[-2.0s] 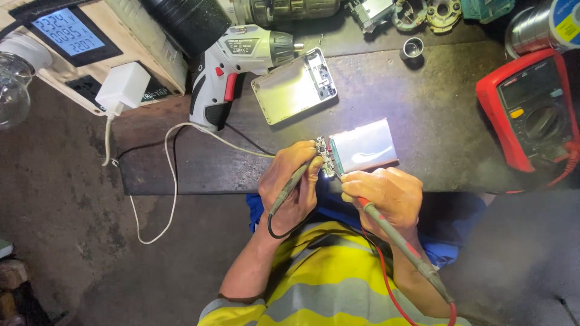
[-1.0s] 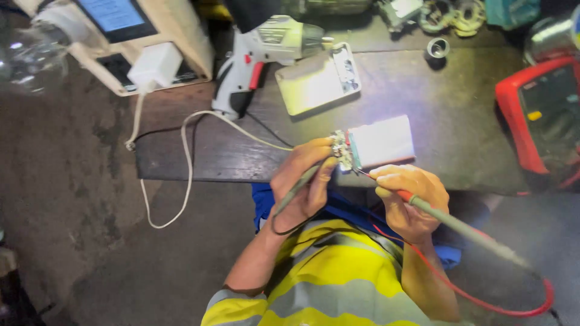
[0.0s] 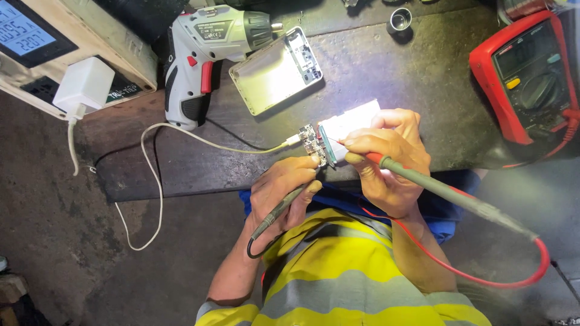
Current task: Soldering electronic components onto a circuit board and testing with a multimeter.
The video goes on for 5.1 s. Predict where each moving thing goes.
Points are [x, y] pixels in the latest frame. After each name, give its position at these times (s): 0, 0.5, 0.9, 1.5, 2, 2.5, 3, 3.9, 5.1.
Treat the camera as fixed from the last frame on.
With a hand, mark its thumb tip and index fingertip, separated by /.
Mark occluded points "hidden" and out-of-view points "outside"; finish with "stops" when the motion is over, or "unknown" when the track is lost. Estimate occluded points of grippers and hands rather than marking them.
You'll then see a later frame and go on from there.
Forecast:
red multimeter probe: [442, 189] [434, 191] [414, 186] [400, 185] [391, 182] [365, 182] [359, 182] [365, 183] [369, 183]
right hand: [346, 158]/[346, 149] [339, 156]/[339, 149] [331, 153]/[332, 145] [323, 148]/[325, 142] [323, 146]/[322, 141] [343, 145]/[326, 140] [360, 153]/[331, 137] [363, 151]/[337, 138] [365, 152]/[332, 137]

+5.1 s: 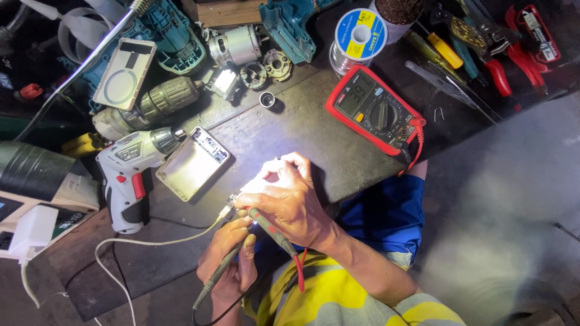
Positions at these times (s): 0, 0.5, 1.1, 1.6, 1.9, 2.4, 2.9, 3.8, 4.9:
red multimeter probe: [272, 231] [281, 225] [285, 218] [289, 222] [293, 221] [278, 227] [279, 225] [296, 218] [298, 218]
left hand: [247, 241]/[245, 233] [244, 243]/[244, 235] [228, 254]/[232, 243] [245, 242]/[245, 234] [245, 241]/[244, 233] [244, 242]/[247, 235] [246, 242]/[248, 234] [239, 246]/[240, 235] [245, 245]/[246, 234]
right hand: [252, 210]/[236, 203] [246, 209]/[235, 205] [243, 213]/[234, 202] [231, 212]/[231, 214] [241, 199]/[238, 202] [244, 203]/[236, 205] [245, 201]/[237, 205] [255, 207]/[243, 201] [240, 209]/[238, 212]

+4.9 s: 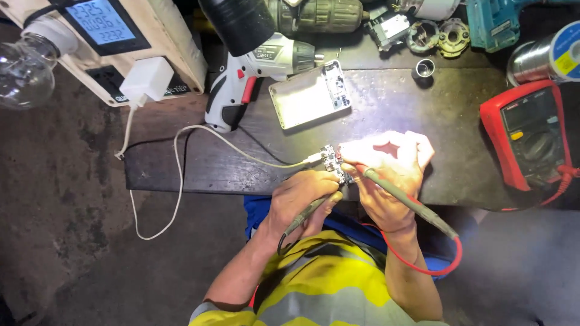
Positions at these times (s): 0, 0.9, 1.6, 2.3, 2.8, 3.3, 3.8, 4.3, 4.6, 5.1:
black multimeter probe: [307, 212] [303, 213] [304, 210] [303, 212] [303, 210] [306, 207] [203, 247] [299, 207] [314, 194] [314, 192]
red multimeter probe: [406, 200] [401, 200] [398, 203] [387, 200] [381, 198] [404, 199] [440, 219] [431, 232] [407, 231] [363, 213]
left hand: [339, 199]/[341, 189] [341, 195]/[338, 187] [345, 194]/[340, 186] [341, 195]/[338, 189] [339, 194]/[337, 189] [339, 197]/[339, 187] [240, 214]/[251, 202] [296, 170]/[301, 162] [308, 161]/[306, 154] [308, 157]/[308, 153]
right hand: [343, 161]/[341, 164] [342, 162]/[342, 160] [345, 161]/[345, 159] [356, 161]/[348, 156] [363, 158]/[349, 157] [344, 168]/[344, 163] [373, 172]/[378, 163] [369, 180]/[373, 172] [359, 179]/[357, 177] [341, 162]/[340, 159]

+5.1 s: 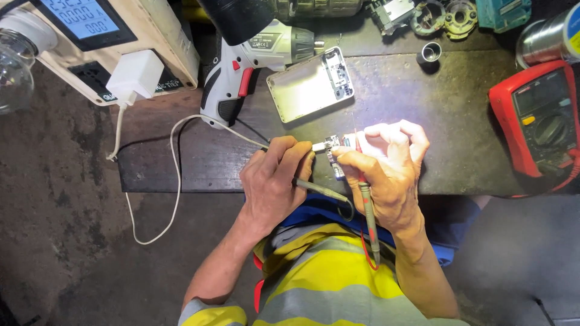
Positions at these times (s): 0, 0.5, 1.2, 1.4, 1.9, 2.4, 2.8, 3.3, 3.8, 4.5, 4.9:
black multimeter probe: [316, 188] [316, 188] [299, 192] [297, 214] [271, 241] [307, 219] [313, 213] stops
red multimeter probe: [368, 208] [360, 203] [376, 205] [414, 209] [431, 206] [447, 203] [459, 207] [472, 202] [447, 200] [432, 189] [429, 189]
white USB charging cable: [174, 128] [175, 127] [162, 123] [163, 130] stops
left hand: [308, 153]/[309, 148] [306, 152]/[307, 149] [290, 160]/[286, 148] [293, 192]/[287, 177] [288, 224]/[294, 192] [337, 197]/[335, 184] [345, 194]/[342, 181] [344, 192]/[341, 178] [348, 190]/[343, 180] stops
right hand: [344, 157]/[342, 154] [341, 156]/[340, 152] [354, 163]/[347, 157] [387, 181]/[374, 160] [404, 181]/[396, 161] [397, 178]/[393, 156] [393, 176]/[395, 167] [386, 167]/[399, 162] [365, 167]/[377, 163] [356, 155]/[367, 152] [360, 161]/[365, 155]

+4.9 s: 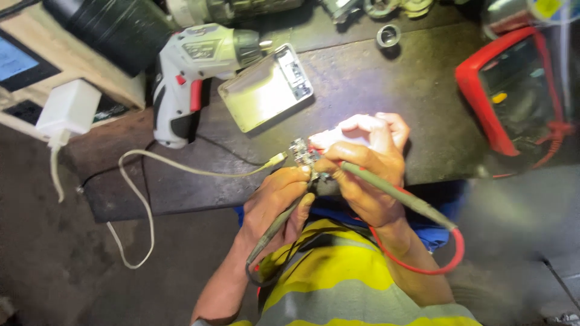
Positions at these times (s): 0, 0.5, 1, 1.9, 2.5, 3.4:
black multimeter probe: [276, 225] [285, 221] [288, 216] [279, 222] [273, 226] [410, 233]
red multimeter probe: [391, 191] [362, 194] [354, 192] [366, 189] [391, 197] [441, 267]
left hand: [313, 197]/[307, 185] [314, 202]/[308, 190] [312, 201]/[308, 189] [312, 199]/[310, 187] [304, 204]/[304, 190] [411, 252]/[432, 230]
right hand: [317, 168]/[324, 161] [337, 155]/[325, 154] [339, 154]/[326, 151] [334, 161]/[323, 152] [326, 167]/[326, 165] [433, 233]/[427, 230]

